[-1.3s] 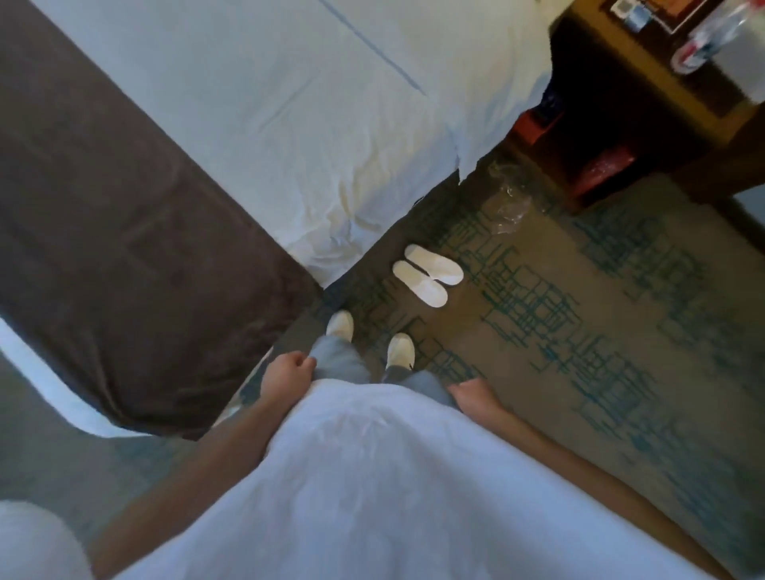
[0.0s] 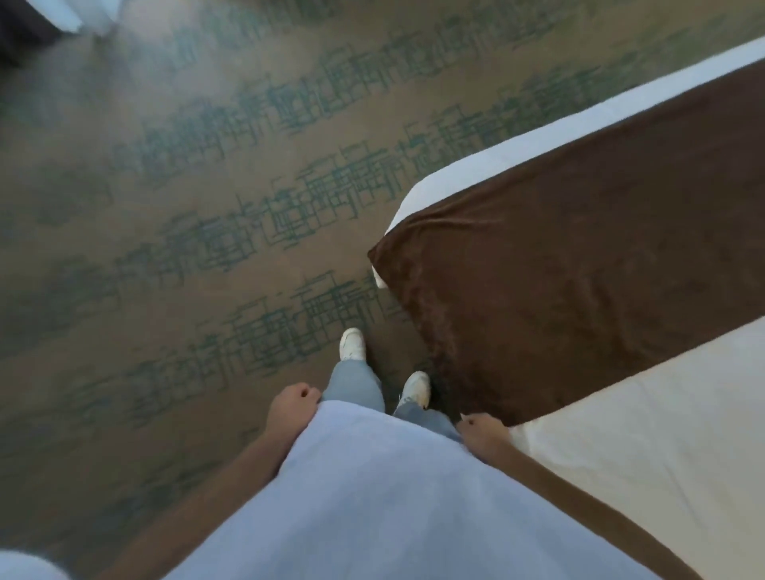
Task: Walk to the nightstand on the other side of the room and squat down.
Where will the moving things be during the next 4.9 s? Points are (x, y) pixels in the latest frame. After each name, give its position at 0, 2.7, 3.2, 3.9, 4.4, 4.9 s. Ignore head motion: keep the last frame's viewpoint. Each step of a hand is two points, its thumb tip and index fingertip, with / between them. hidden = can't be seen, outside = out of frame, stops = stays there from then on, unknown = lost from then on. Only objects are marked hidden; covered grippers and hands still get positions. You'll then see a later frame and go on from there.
left hand: (312, 395)/(312, 413) outside outside outside outside outside
right hand: (462, 425)/(465, 440) outside outside outside outside outside

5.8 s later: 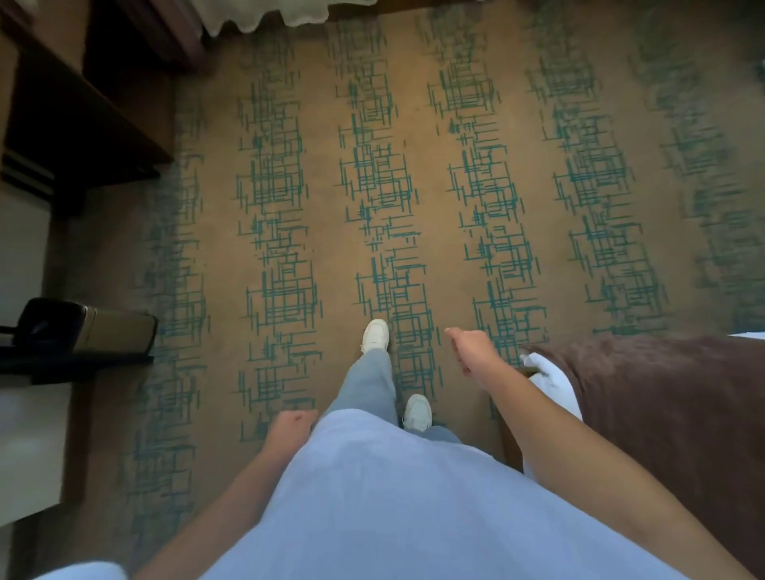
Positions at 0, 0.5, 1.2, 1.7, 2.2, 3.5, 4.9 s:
left hand: (313, 419)/(304, 431) (425, 232)/(416, 229) (496, 162)/(494, 158) (686, 148)/(685, 141) (724, 138)/(723, 137) outside outside
right hand: (447, 332)/(457, 348) (496, 364)/(489, 386) (641, 210)/(647, 217) (660, 276)/(665, 275) outside outside outside

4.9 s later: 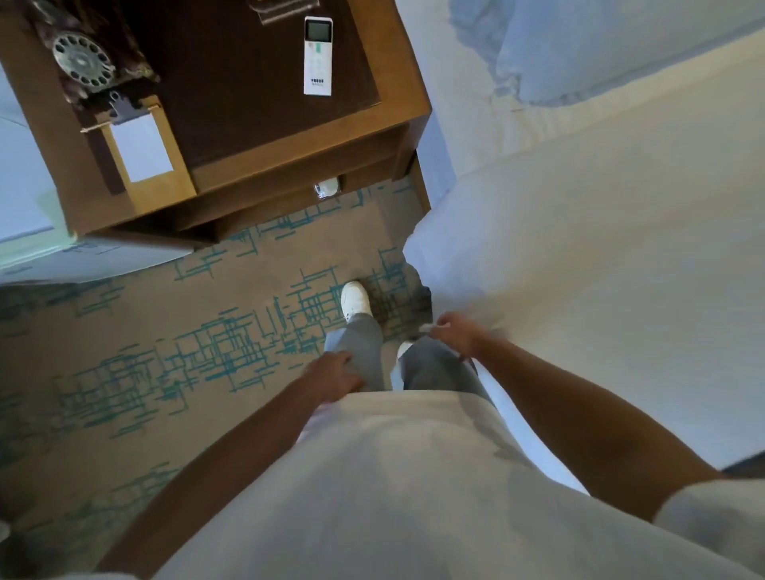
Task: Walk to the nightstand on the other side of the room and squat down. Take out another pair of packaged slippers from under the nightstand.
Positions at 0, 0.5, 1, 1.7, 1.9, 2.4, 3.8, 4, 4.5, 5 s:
pair of gray-edged slippers: (326, 188) (326, 188) (326, 188) (326, 188) (326, 188) (326, 188) (329, 193) (328, 197) (337, 218) (346, 248)
clear plastic wrapper: (326, 188) (326, 188) (326, 188) (326, 188) (326, 188) (326, 188) (329, 195) (328, 198) (336, 218) (346, 247)
left hand: (366, 379)/(352, 356) (375, 313)/(367, 288) (365, 316)/(345, 292) (367, 332)/(358, 311) (370, 325)/(360, 305) (313, 241)/(312, 240) (327, 205)/(319, 201) (329, 215)/(322, 212) (329, 233)/(320, 219) (333, 261)/(324, 244)
right hand: (430, 335)/(432, 334) (402, 321)/(403, 314) (403, 292)/(404, 281) (394, 294)/(394, 284) (395, 291)/(396, 284) (365, 232)/(369, 224) (336, 205)/(341, 191) (336, 215)/(343, 200) (343, 238)/(343, 237) (346, 269)/(347, 267)

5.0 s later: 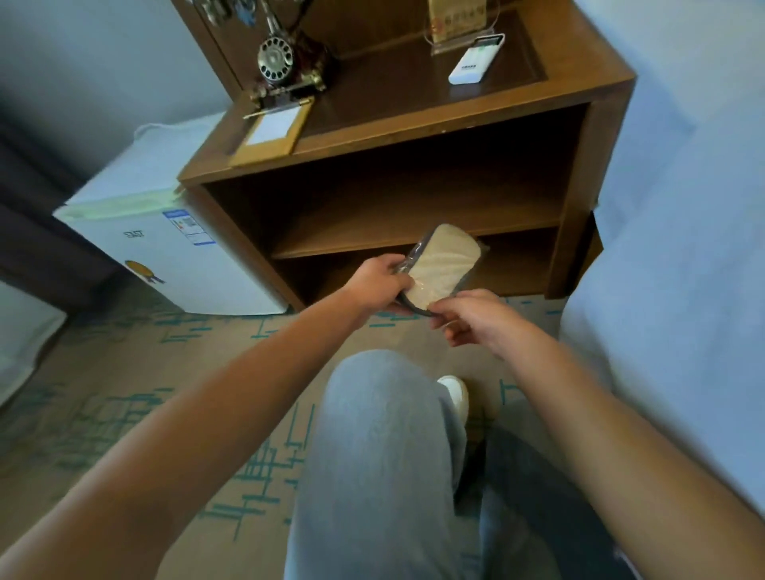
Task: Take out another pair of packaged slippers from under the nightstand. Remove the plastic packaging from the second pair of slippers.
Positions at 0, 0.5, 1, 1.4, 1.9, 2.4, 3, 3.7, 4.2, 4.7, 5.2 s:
pair of gray-edged slippers: (440, 268) (458, 295) (501, 355) (507, 349) (501, 367) (466, 377) (483, 435) (471, 414) (514, 378) (494, 389) (492, 382)
clear plastic wrapper: (440, 268) (454, 290) (493, 343) (507, 346) (502, 364) (468, 376) (486, 431) (468, 413) (509, 369) (483, 387) (485, 392)
left hand: (411, 283)/(408, 262) (422, 248)/(437, 187) (441, 247)/(440, 231) (488, 255)/(507, 251) (519, 296)/(522, 308) (509, 288)/(511, 267) (557, 355)/(563, 329) (530, 319)/(527, 325) (532, 302)/(517, 269) (467, 257)/(429, 233) (462, 276)/(485, 273)
right hand: (429, 308)/(431, 313) (477, 222)/(482, 176) (476, 288)/(465, 263) (538, 286)/(533, 264) (590, 260)/(565, 242) (569, 268)/(571, 290) (590, 261)/(601, 282) (541, 293)/(535, 278) (521, 307)/(536, 295) (559, 302)/(557, 287) (554, 289)/(554, 281)

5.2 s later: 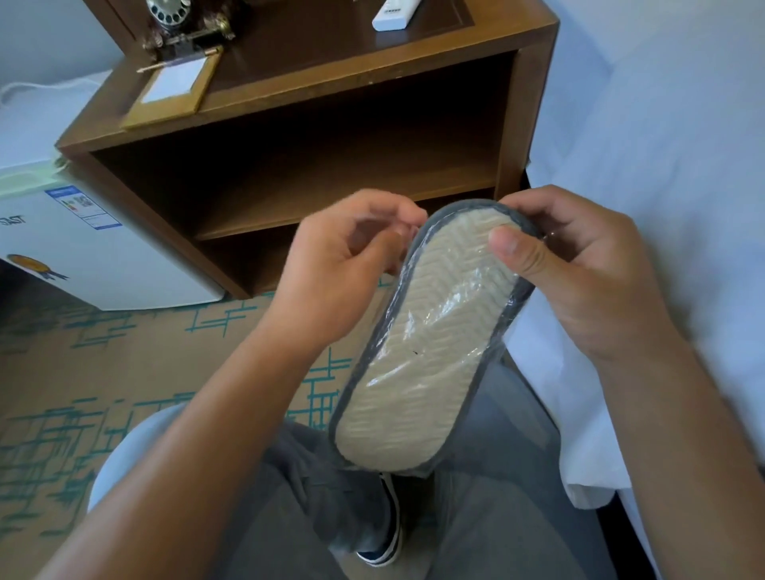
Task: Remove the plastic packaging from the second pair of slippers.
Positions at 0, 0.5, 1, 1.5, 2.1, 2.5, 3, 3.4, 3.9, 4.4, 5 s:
pair of gray-edged slippers: (433, 337) (425, 298) (398, 299) (402, 301) (413, 326) (458, 292) (460, 305) (480, 270) (495, 215) (475, 247) (475, 252)
clear plastic wrapper: (427, 349) (415, 326) (392, 334) (396, 351) (392, 356) (412, 349) (398, 379) (374, 347) (317, 340) (273, 285) (319, 232)
left hand: (394, 228)/(418, 221) (432, 250)/(426, 264) (398, 231)/(407, 241) (380, 199)/(422, 227) (454, 285)/(435, 280) (451, 317)/(435, 298) (434, 308)/(449, 290) (399, 299)/(416, 274) (365, 309)/(371, 277) (291, 212)/(299, 233) (308, 212)/(314, 192)
right hand: (489, 229)/(488, 220) (522, 196)/(527, 183) (493, 229)/(502, 236) (462, 273)/(468, 276) (461, 230)/(467, 224) (539, 194)/(549, 173) (555, 215)/(484, 220) (552, 208)/(515, 167) (528, 209)/(516, 196) (506, 225)/(492, 227) (488, 231)/(483, 234)

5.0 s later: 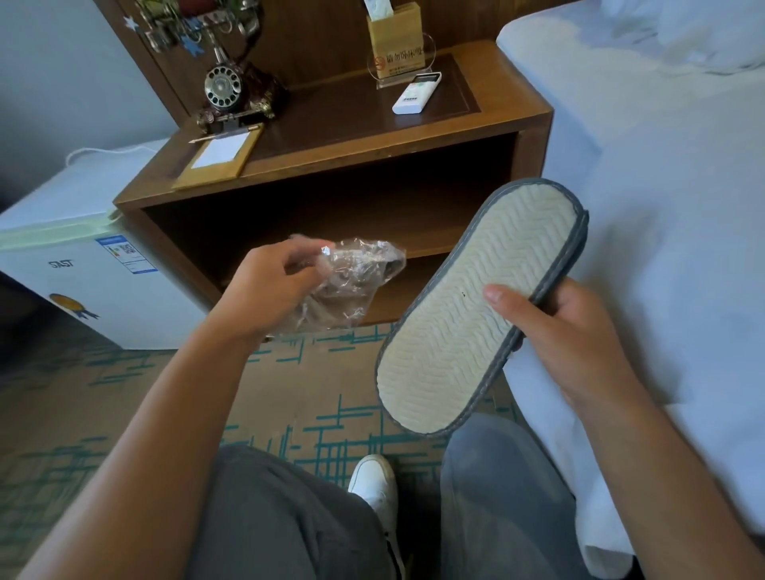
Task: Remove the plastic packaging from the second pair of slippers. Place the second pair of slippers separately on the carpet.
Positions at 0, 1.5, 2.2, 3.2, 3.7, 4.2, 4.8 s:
pair of gray-edged slippers: (480, 307) (404, 314) (409, 315) (404, 315) (435, 327) (415, 413) (418, 576)
clear plastic wrapper: (339, 285) (326, 320) (340, 368) stops
left hand: (330, 267)/(337, 250) (328, 341)/(328, 335) (371, 362)/(371, 344) (385, 304)/(396, 309) (422, 315)/(430, 302) (386, 371)/(401, 349) (331, 451)/(430, 460)
right hand: (492, 290)/(488, 292) (407, 315)/(403, 310) (411, 318)/(412, 315) (410, 291)/(417, 270) (443, 299)/(435, 283) (394, 346)/(426, 377) (401, 541)/(453, 474)

